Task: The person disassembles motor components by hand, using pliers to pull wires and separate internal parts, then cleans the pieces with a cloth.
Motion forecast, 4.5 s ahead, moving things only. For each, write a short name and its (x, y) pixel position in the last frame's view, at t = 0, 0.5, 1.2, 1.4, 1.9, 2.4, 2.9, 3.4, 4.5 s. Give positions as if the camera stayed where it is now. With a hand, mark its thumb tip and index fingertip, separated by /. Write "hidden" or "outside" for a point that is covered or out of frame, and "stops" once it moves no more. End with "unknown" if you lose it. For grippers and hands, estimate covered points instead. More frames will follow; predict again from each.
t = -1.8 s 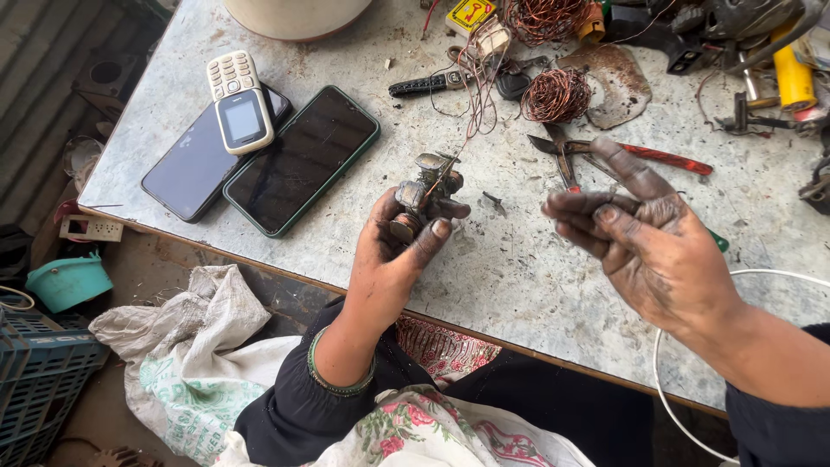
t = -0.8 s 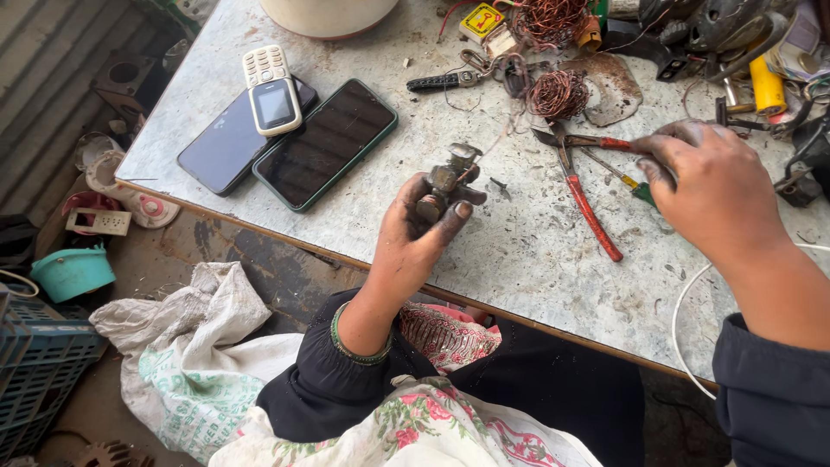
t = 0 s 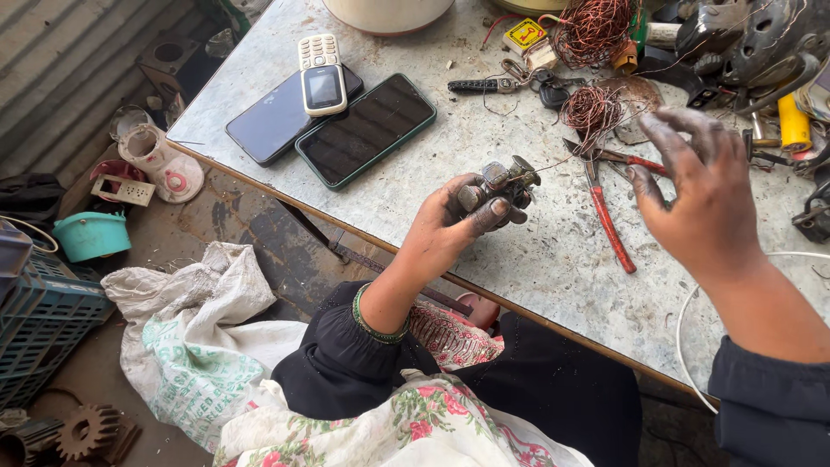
dark metal motor core: (499, 191) (514, 214) (508, 193) (504, 197) (522, 191) (555, 217) (573, 240) (571, 238) (550, 236)
thin copper wire strand: (568, 156) (565, 221) (556, 212) (566, 208) (571, 205) (598, 228) (609, 216) hidden hidden
left hand: (502, 208)/(507, 192) (523, 238)/(515, 221) (507, 222)/(503, 191) (503, 220)/(499, 185) (523, 200)/(511, 165) (553, 239)/(556, 198) (561, 259)/(574, 219) (563, 258)/(570, 212) (534, 259)/(542, 222)
right hand: (639, 176)/(658, 133) (578, 225)/(591, 173) (587, 250)/(594, 222) (607, 237)/(608, 210) (607, 250)/(609, 215) (610, 240)/(624, 223) (610, 204)/(613, 201) (630, 221)/(618, 212) (635, 207)/(612, 233)

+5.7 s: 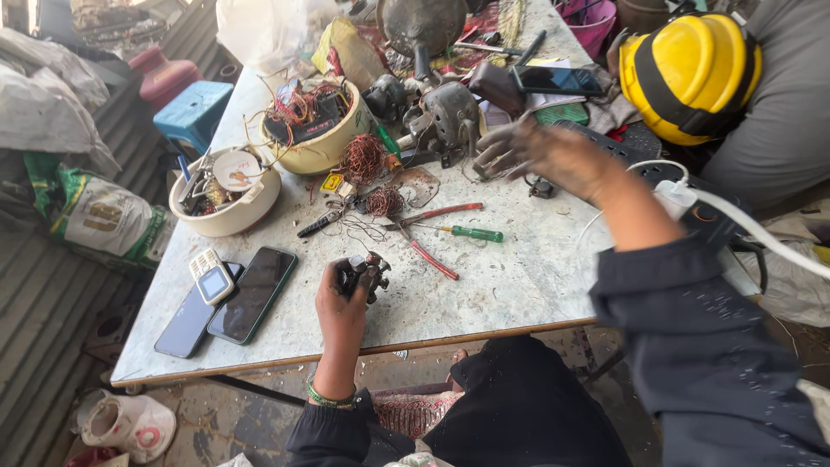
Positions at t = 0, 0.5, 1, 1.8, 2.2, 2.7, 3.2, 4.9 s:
dark metal motor core: (364, 275) (368, 273) (363, 276) (361, 272) (361, 274) (364, 271) (361, 272) (329, 267)
left hand: (368, 273)/(356, 269) (372, 270)/(361, 267) (367, 271)/(357, 265) (365, 270)/(354, 266) (365, 272)/(354, 267) (367, 271)/(355, 263) (365, 271)/(355, 263) (330, 267)/(314, 264)

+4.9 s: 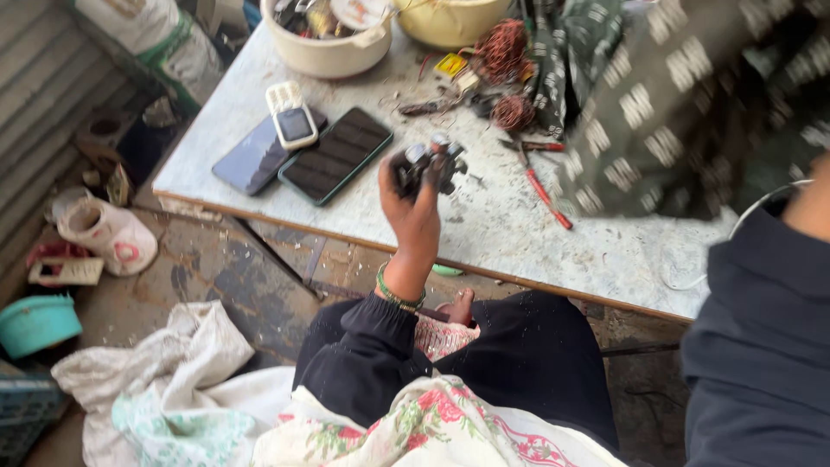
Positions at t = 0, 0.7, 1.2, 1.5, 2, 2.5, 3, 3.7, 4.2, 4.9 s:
dark metal motor core: (432, 166) (507, 201) (511, 205) (512, 201) (509, 204) (509, 192) hidden hidden (506, 200) hidden
dark green patterned cloth: (674, 110) (562, 200) (570, 205) (566, 206) (561, 212) (558, 215) (559, 217) (551, 216) (559, 207) (560, 205)
left hand: (432, 166)/(417, 155) (514, 219)/(510, 183) (525, 226)/(512, 190) (524, 215)/(506, 197) (516, 229)/(502, 181) (511, 218)/(497, 177) (513, 213)/(503, 190) (515, 216)/(507, 191) (515, 211)/(505, 188) (510, 211)/(505, 182)
right hand: (619, 32)/(647, 11) (606, 98)/(600, 100) (620, 150)/(617, 151) (627, 160)/(619, 145) (598, 246)/(569, 113) (581, 201)/(561, 128) (547, 189)/(550, 165) (528, 206)/(525, 180) (571, 156)/(549, 144) (529, 146)/(568, 117)

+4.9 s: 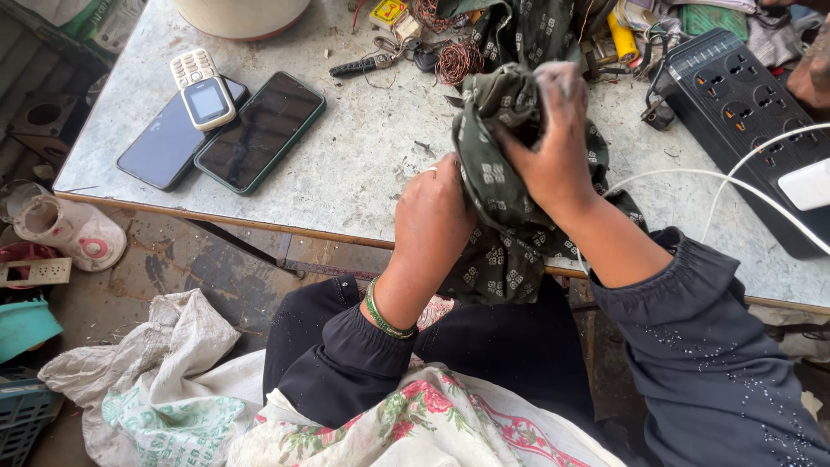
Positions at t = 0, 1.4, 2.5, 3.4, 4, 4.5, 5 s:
dark metal motor core: hidden hidden (494, 206) (508, 207) (498, 199) (500, 201) (390, 181)
dark green patterned cloth: (519, 182) (552, 192) (552, 177) (578, 181) (567, 182) (572, 197) (587, 259)
left hand: (466, 193)/(456, 163) (488, 210)/(496, 179) (477, 211)/(488, 184) (526, 221)/(509, 194) (525, 210)/(504, 184) (519, 209)/(502, 183) (406, 163)/(395, 168)
right hand: (479, 119)/(517, 80) (487, 126)/(502, 111) (547, 122)/(532, 123) (648, 94)/(614, 117) (622, 106)/(599, 104) (642, 140)/(612, 137) (613, 237)/(612, 215)

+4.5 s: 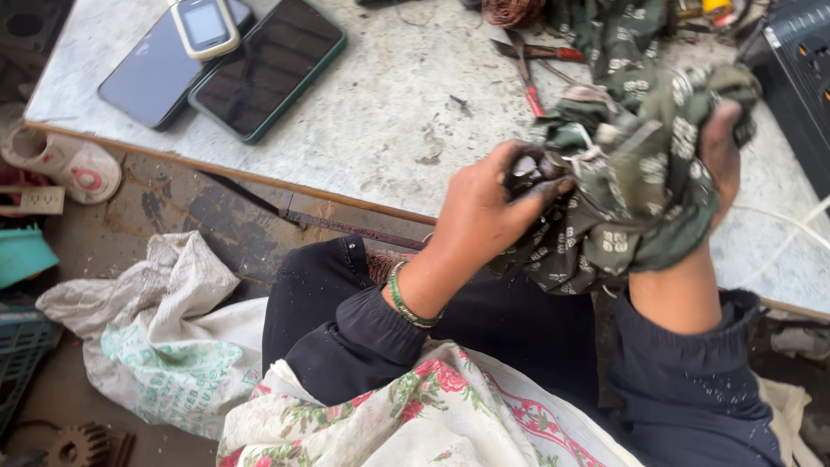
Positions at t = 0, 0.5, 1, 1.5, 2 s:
dark metal motor core: (534, 173) (404, 139) (440, 132) stops
dark green patterned cloth: (622, 175) (625, 247) (633, 144) (580, 136) (576, 163)
left hand: (556, 185)/(539, 151) (425, 118)/(411, 124) (460, 125)/(439, 115) stops
right hand: (728, 109)/(687, 103) (664, 226)/(665, 199) (810, 49)/outside (628, 80)/outside (555, 63)/(503, 37)

